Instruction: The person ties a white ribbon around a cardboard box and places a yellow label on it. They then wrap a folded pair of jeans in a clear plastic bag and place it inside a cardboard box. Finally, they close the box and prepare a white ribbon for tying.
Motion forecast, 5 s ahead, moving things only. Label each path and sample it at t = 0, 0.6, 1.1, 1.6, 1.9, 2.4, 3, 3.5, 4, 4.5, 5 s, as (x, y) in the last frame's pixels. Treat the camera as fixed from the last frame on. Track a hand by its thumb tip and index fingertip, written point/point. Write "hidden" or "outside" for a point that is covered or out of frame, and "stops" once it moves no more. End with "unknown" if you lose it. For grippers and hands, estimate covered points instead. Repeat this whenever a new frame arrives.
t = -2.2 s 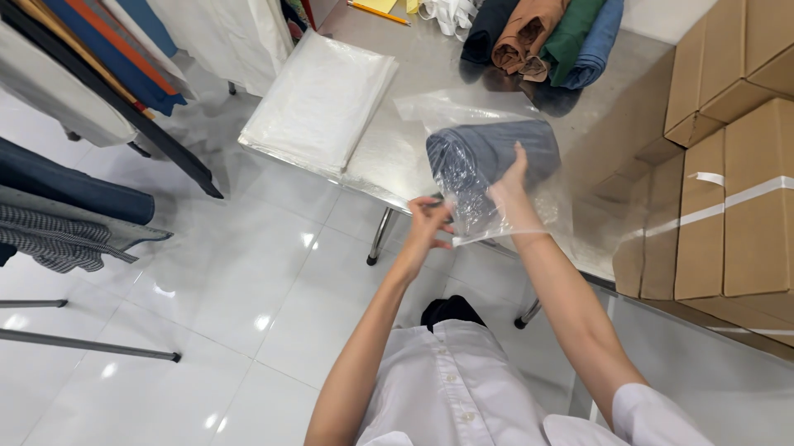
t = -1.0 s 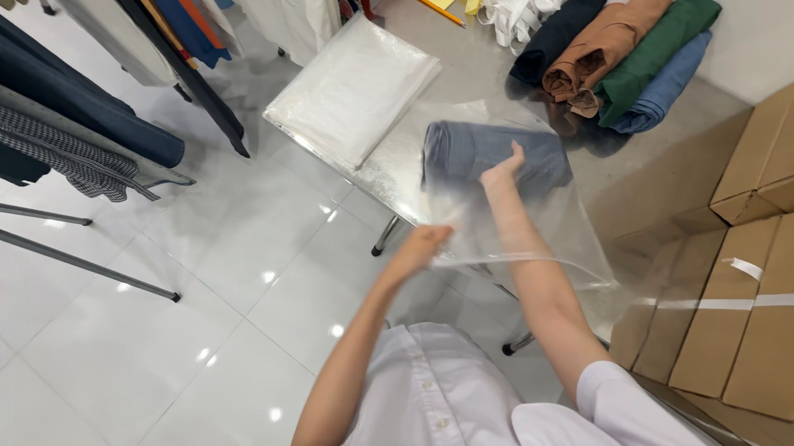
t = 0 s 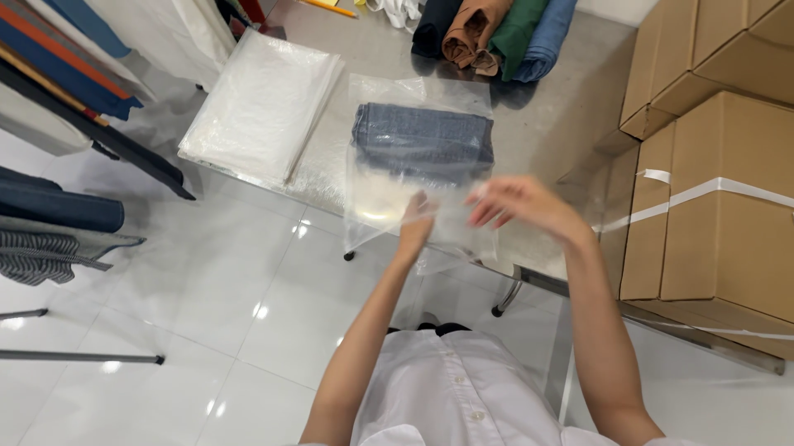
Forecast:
folded blue-grey jeans: (423, 142) (422, 146) (443, 115) (442, 114) (446, 116) (454, 105) (466, 106) (468, 106) (471, 97) (467, 104) (468, 116)
clear plastic bag: (419, 173) (416, 182) (428, 172) (436, 176) (436, 176) (440, 169) (437, 164) (442, 163) (431, 161) (429, 165) (458, 188)
left hand: (436, 216)/(422, 192) (436, 138)/(440, 151) (450, 110)/(449, 136) (426, 138)/(415, 147) (410, 131)/(397, 133) (413, 136)/(400, 116) (425, 141)/(421, 106) (422, 139)/(415, 107) (390, 156)/(383, 130) (304, 181)/(309, 187) (380, 175)/(380, 177)
right hand: (478, 193)/(468, 204) (467, 213)/(469, 223) (481, 222)/(480, 235) (505, 215)/(502, 230) (502, 215)/(499, 230) (503, 211)/(498, 222) (471, 219)/(482, 230) (465, 222)/(474, 231) (476, 203)/(475, 213) (488, 208)/(485, 225) (533, 234)/(527, 244)

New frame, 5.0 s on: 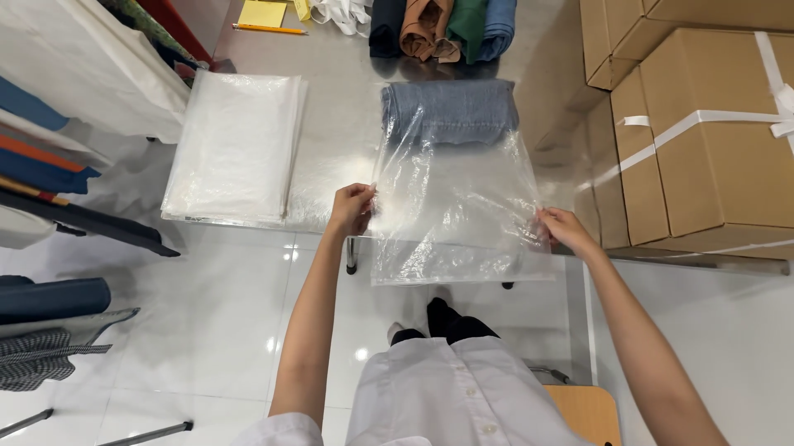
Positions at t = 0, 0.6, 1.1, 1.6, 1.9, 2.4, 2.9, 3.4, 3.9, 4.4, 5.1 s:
folded blue-grey jeans: (449, 111) (449, 118) (453, 116) (463, 112) (470, 118) (467, 111) (462, 137) (458, 145) (462, 158) (466, 170) (479, 156)
clear plastic bag: (454, 183) (451, 186) (458, 178) (470, 171) (482, 128) (477, 116) (464, 162) (461, 170) (465, 178) (468, 188) (471, 182)
left hand: (376, 189)/(376, 192) (379, 173)/(377, 175) (382, 171)/(381, 173) (398, 165)/(402, 176) (388, 121)/(391, 128) (392, 135)/(394, 136) (391, 232)/(389, 225) (395, 197)/(391, 207) (411, 216)/(405, 222) (407, 230)/(397, 235) (460, 216)/(477, 197)
right hand: (536, 210)/(532, 220) (515, 162)/(516, 167) (542, 183)/(546, 182) (541, 169)/(542, 168) (567, 105)/(569, 107) (557, 115)/(563, 116) (545, 202)/(541, 202) (521, 186)/(519, 181) (528, 185)/(529, 191) (535, 203)/(540, 207) (481, 211)/(472, 198)

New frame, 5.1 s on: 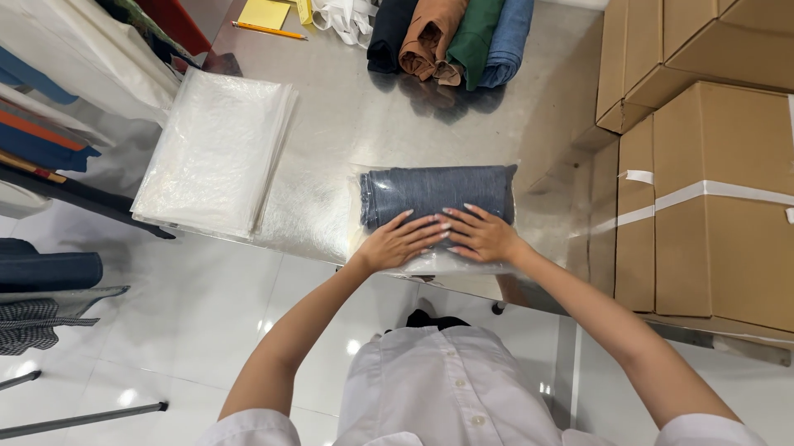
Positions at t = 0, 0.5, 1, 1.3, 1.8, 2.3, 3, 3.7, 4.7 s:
folded blue-grey jeans: (438, 198) (438, 198) (438, 198) (438, 198) (438, 198) (429, 179) (224, 119) (260, 124) (260, 124)
clear plastic bag: (437, 221) (440, 222) (441, 224) (439, 218) (441, 207) (427, 204) (247, 146) (269, 132) (269, 132)
left hand: (427, 251)/(447, 234) (411, 267)/(430, 249) (389, 269)/(407, 253) (362, 265)/(377, 249) (368, 181)/(341, 196) (374, 168)/(361, 185) (150, 124)/(161, 145) (157, 52)/(166, 45) outside
right hand: (449, 249)/(442, 234) (463, 261)/(441, 248) (491, 267)/(468, 256) (514, 261)/(505, 253) (549, 192)/(535, 206) (480, 173)/(489, 178) (266, 104)/(288, 107) (338, 78)/(349, 62) outside

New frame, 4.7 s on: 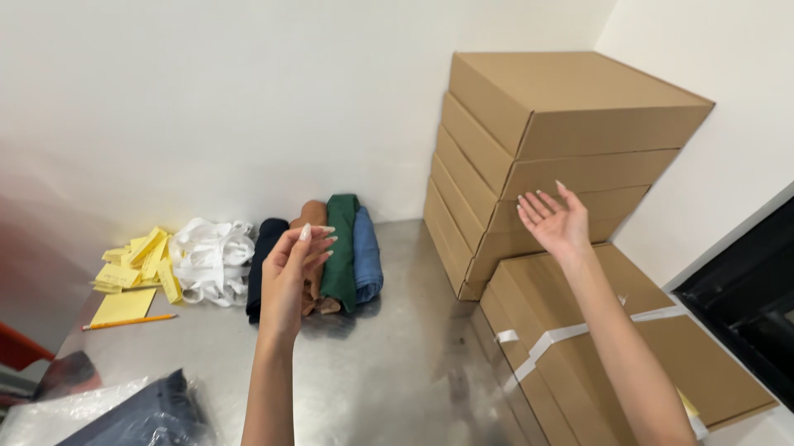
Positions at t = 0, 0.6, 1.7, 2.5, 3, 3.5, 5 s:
cardboard box with hinged lid: (573, 102) (573, 102) (573, 102) (591, 94) (586, 91) (430, 155) (371, 403)
left hand: (308, 228)/(324, 230) (328, 218)/(344, 219) (331, 222)/(346, 222) (314, 220)/(331, 219) (310, 220)/(325, 221) (333, 348)/(328, 313) outside
right hand: (558, 184)/(540, 193) (576, 140)/(554, 143) (573, 142)/(558, 157) (580, 103)/(567, 144) (563, 94)/(566, 119) (413, 314)/(445, 273) outside

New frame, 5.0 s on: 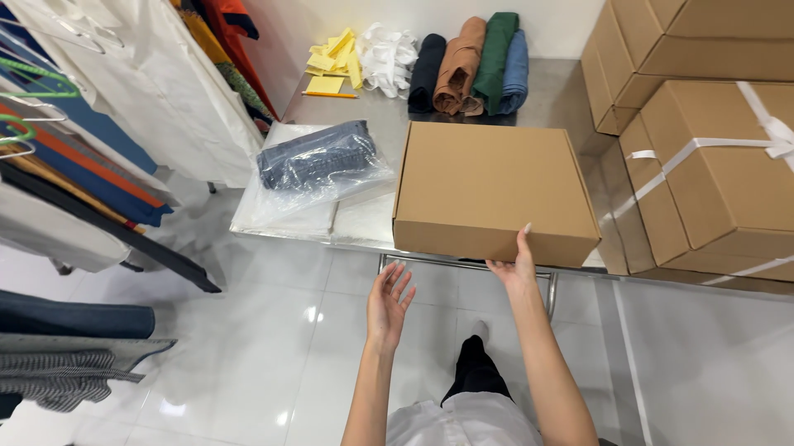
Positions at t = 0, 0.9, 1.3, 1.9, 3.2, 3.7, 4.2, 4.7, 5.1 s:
folded blue-grey jeans: (316, 155) (316, 155) (316, 155) (316, 155) (314, 164) (312, 160) (388, 134) (498, 160) (476, 170)
clear plastic bag: (321, 171) (321, 171) (321, 171) (321, 171) (322, 184) (321, 178) (392, 155) (496, 178) (478, 186)
cardboard box with hinged lid: (493, 190) (506, 187) (501, 149) (484, 129) stops
left hand: (386, 271)/(395, 264) (407, 145)/(413, 151) (414, 18)/(421, 26) outside/(451, 3) (264, 155)/(248, 174) (251, 136)/(256, 174) (317, 105)/(313, 134) (452, 116)/(435, 146) (435, 128)/(419, 154)
right hand: (529, 217)/(512, 241) (618, 136)/(590, 139) (656, 61)/(639, 63) (637, 3)/(626, 8) (345, 130)/(371, 138) (335, 121)/(363, 143) (435, 98)/(450, 117) (548, 125)/(564, 148) (521, 140)/(537, 159)

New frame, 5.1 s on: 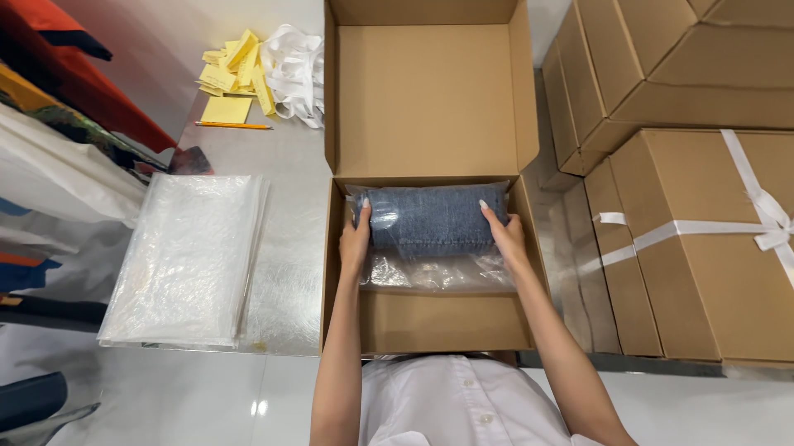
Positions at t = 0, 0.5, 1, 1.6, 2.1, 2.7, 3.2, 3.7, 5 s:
cardboard box with hinged lid: (431, 183) (431, 183) (431, 183) (433, 184) (437, 202) (455, 284) (455, 337) (439, 317) (433, 305)
left hand: (370, 199)/(355, 219) (375, 203)/(361, 220) (339, 161)/(313, 159) (339, 122)/(341, 131) (329, 176)/(330, 167) (307, 225)/(293, 185) (306, 374)/(311, 337) (326, 409)/(332, 387) (325, 414)/(331, 373)
right hand: (481, 204)/(501, 217) (483, 208)/(501, 218) (530, 208)/(546, 213) (524, 208)/(536, 209) (527, 208)/(542, 205) (637, 244)/(721, 198) (615, 358)/(595, 355) (559, 413)/(544, 378) (507, 355)/(523, 324)

